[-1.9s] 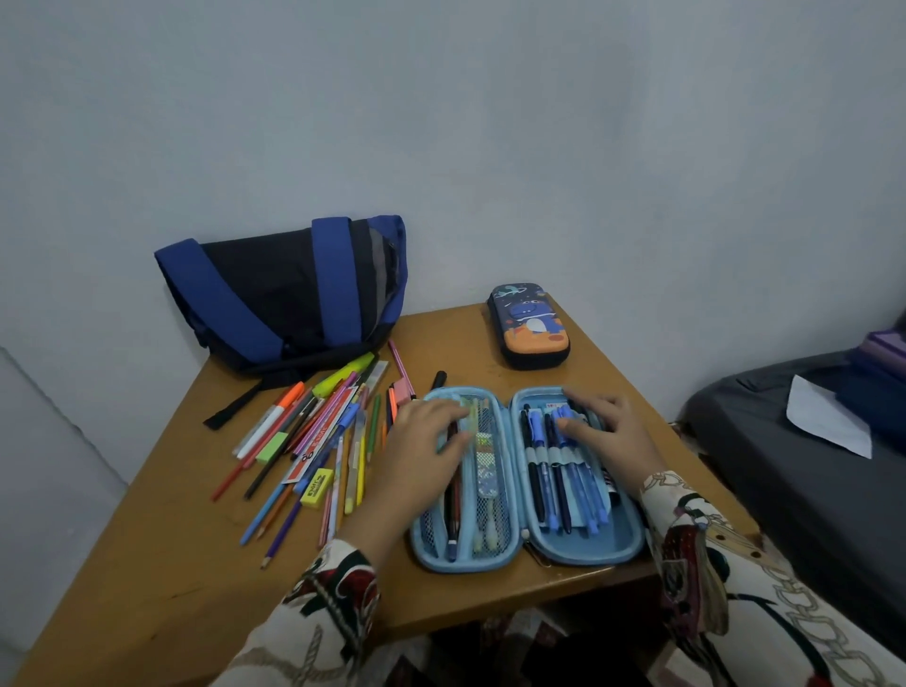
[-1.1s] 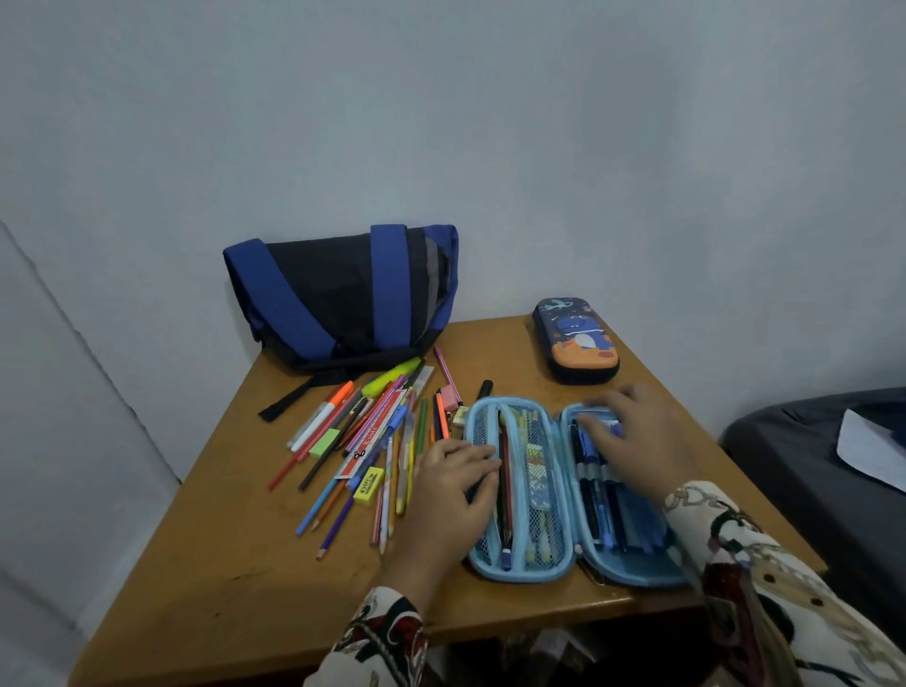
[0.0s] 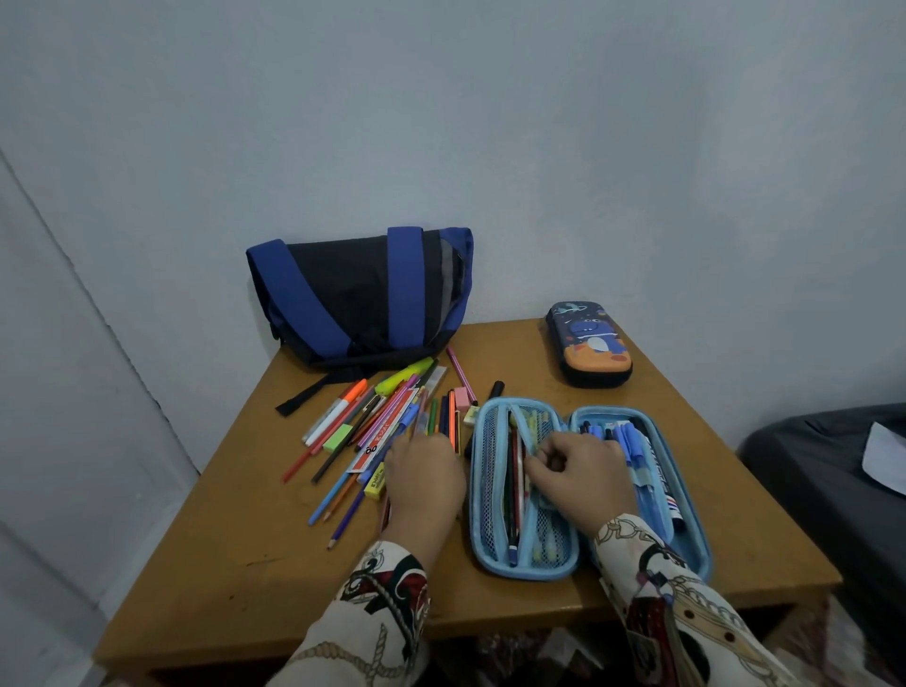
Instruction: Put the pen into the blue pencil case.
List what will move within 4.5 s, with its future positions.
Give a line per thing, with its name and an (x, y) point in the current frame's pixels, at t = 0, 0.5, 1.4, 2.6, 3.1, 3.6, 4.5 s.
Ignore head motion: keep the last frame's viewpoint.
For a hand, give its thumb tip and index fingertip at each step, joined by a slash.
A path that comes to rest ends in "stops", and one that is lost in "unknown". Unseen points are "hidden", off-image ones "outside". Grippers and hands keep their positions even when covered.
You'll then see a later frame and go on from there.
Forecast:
orange pen: (452, 421) (449, 415) (520, 503) (522, 491) (522, 485) (525, 489) (523, 494)
left hand: (448, 444)/(438, 453) (439, 446)/(438, 450) (517, 472)/(521, 438) (514, 519)/(525, 500) (515, 529)/(523, 505) (510, 525)/(524, 514) (460, 415)/(465, 400)
right hand: (530, 452)/(539, 470) (529, 450)/(538, 469) (533, 448)/(543, 472) (532, 449)/(544, 473) (518, 449)/(533, 473) (516, 452)/(521, 443) (536, 460)/(533, 447)

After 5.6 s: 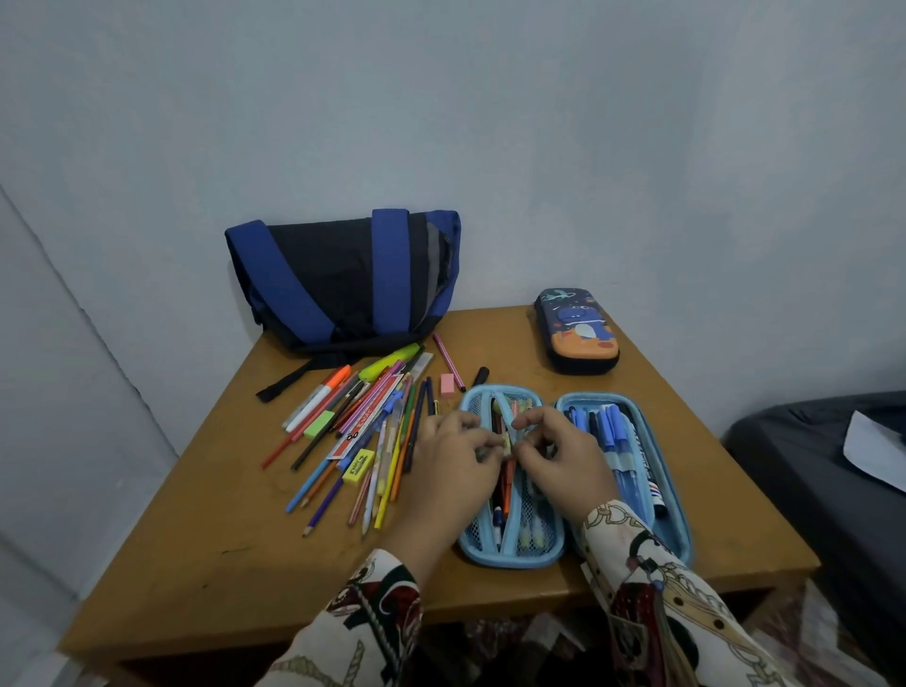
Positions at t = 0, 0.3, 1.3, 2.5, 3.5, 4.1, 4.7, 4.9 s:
left hand: (500, 440)/(504, 435) (502, 450)/(508, 424) (483, 477)/(472, 490) (459, 460)/(451, 487) stops
right hand: (520, 443)/(514, 431) (519, 436)/(510, 419) (526, 429)/(503, 424) (488, 383)/(495, 394) (500, 420)/(514, 425) (492, 414)/(500, 419) (490, 458)/(502, 469) (484, 480)/(505, 492)

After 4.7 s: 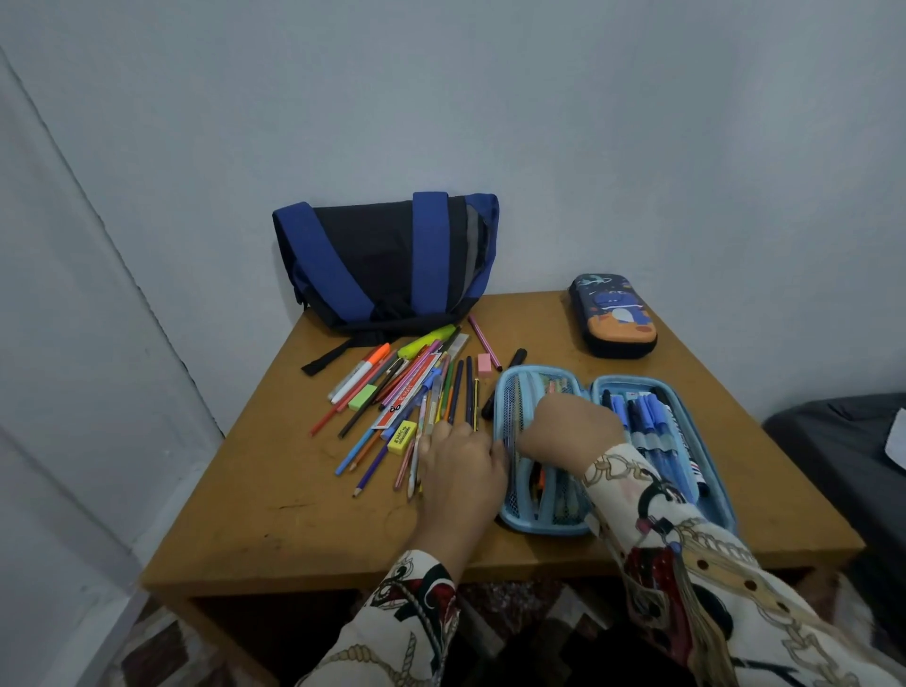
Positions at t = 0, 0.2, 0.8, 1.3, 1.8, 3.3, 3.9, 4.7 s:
yellow labelled eraser: (402, 436) (402, 436) (402, 436) (402, 436) (402, 436) (418, 428) (424, 408) (631, 384)
left hand: (496, 432)/(491, 451) (496, 431)/(491, 453) (518, 435)/(509, 447) (537, 459)/(525, 478) (553, 463)/(529, 478) (417, 426)/(409, 415) (426, 408)/(421, 398) (618, 374)/(622, 375)
right hand: (531, 432)/(544, 441) (526, 451)/(549, 462) (536, 408)/(548, 424) (535, 407)/(546, 419) (535, 408)/(545, 419) (672, 402)/(660, 397) (674, 405)/(661, 402) (678, 402)/(662, 395)

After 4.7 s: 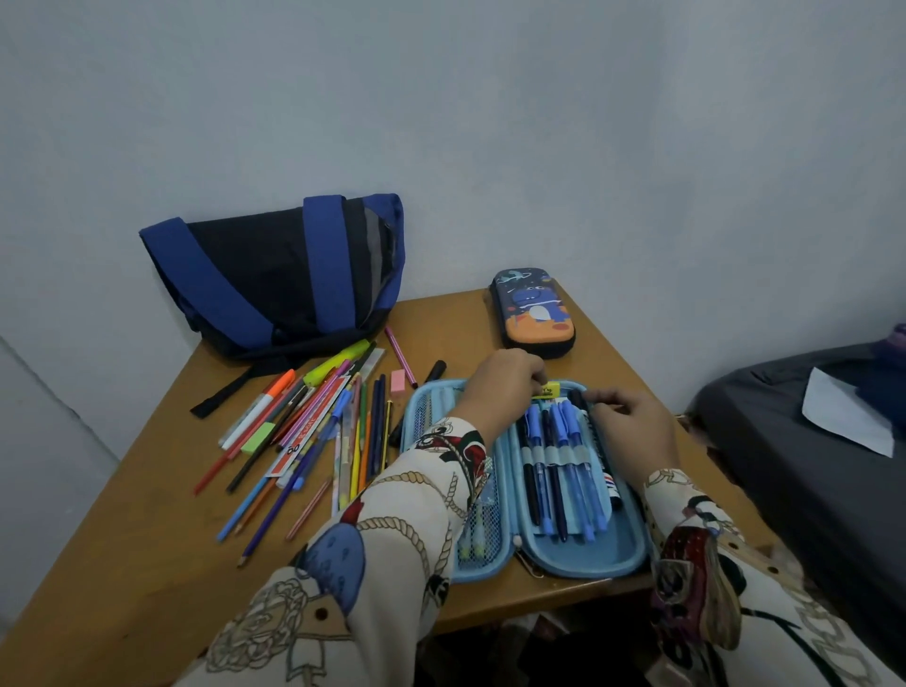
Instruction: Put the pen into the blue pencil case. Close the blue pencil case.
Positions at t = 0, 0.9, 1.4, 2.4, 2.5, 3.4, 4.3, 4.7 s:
blue space-print pencil case: (518, 479) (518, 479) (518, 479) (518, 479) (518, 479) (517, 478) (556, 453) (569, 455)
pink eraser: (398, 381) (398, 381) (444, 422) (591, 552) (591, 552) (585, 546) (585, 546) hidden
left hand: (534, 381)/(539, 380) (509, 384)/(533, 377) (403, 371)/(393, 386) (594, 539)/(586, 524) (591, 535)/(587, 523) (382, 453)/(397, 451) (511, 426)/(507, 397) (572, 430)/(518, 405)
right hand: (594, 405)/(578, 399) (594, 406)/(579, 400) (595, 406)/(579, 401) (595, 406)/(578, 405) (594, 407)/(578, 405) (619, 405)/(605, 390) (604, 400)/(582, 398) (576, 392)/(577, 385)

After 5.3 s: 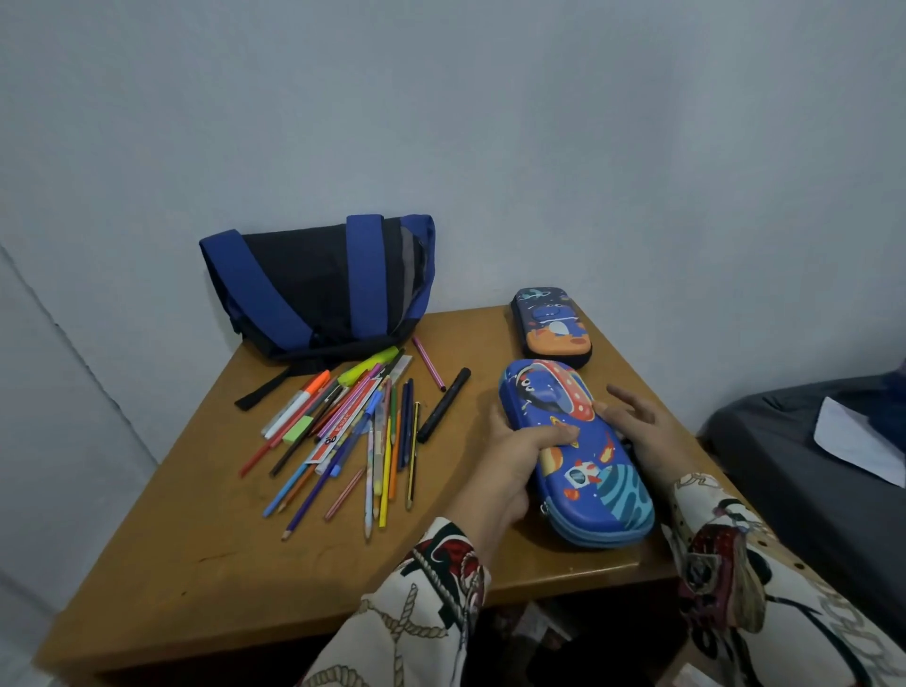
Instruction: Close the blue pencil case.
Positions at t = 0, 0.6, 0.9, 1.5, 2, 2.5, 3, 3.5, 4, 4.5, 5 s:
blue space-print pencil case: (575, 450) (454, 357) (400, 361) (425, 392) (491, 430) (527, 457) (532, 441) (556, 438) (563, 435) (565, 436) (511, 363)
left hand: (584, 442)/(538, 407) (473, 349)/(462, 348) (426, 335)/(398, 358) (437, 381)/(425, 379) (497, 421)/(489, 414) (533, 442)/(533, 438) (577, 455)/(501, 367) (554, 474)/(556, 376) (545, 469)/(575, 383) (497, 478)/(529, 388) (505, 403)/(478, 352)
right hand: (595, 403)/(601, 389) (525, 440)/(517, 431) (452, 425)/(456, 434) (522, 396)/(525, 405) (548, 421)/(546, 431) (575, 403)/(578, 416) (599, 409)/(595, 411) (639, 403)/(633, 407) (621, 387)/(616, 389) (630, 397)/(626, 392) (620, 394)/(617, 403)

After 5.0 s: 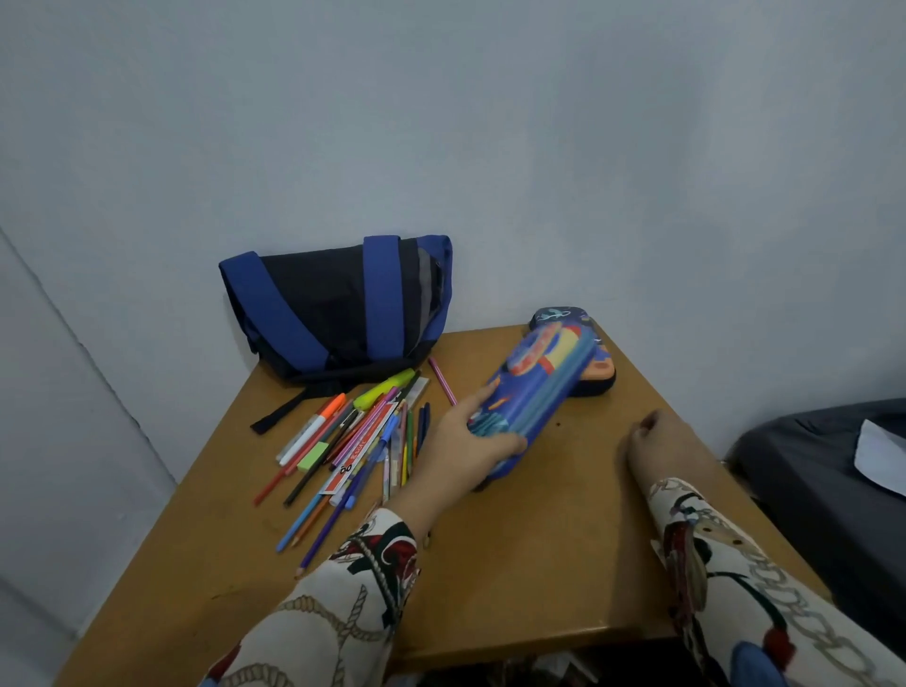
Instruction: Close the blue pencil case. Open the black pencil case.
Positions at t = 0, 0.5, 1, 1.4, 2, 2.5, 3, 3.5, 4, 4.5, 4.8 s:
blue space-print pencil case: (532, 392) (514, 354) (508, 361) (510, 362) (491, 358) stops
black dinosaur-print pencil case: (578, 347) (578, 347) (578, 347) (578, 347) (578, 347) (578, 347) (570, 348) (569, 346) (583, 394) (575, 447) (577, 451)
left hand: (527, 436)/(498, 379) (534, 360)/(497, 354) (544, 376)/(495, 354) (544, 406)/(494, 360) (519, 400)/(480, 354) (518, 453)/(501, 418) (518, 455)/(506, 426) (516, 453)/(505, 427) (515, 453)/(504, 430) (501, 449)/(506, 447) (510, 440)/(514, 457)
right hand: (647, 423)/(644, 432) (646, 420)/(647, 433) (645, 418)/(648, 431) (646, 420)/(648, 433) (645, 420)/(647, 432) (643, 424)/(644, 436) (578, 396)/(593, 359) (557, 387)/(576, 351) (564, 445)/(581, 406) (569, 460)/(617, 445) (578, 439)/(613, 430)

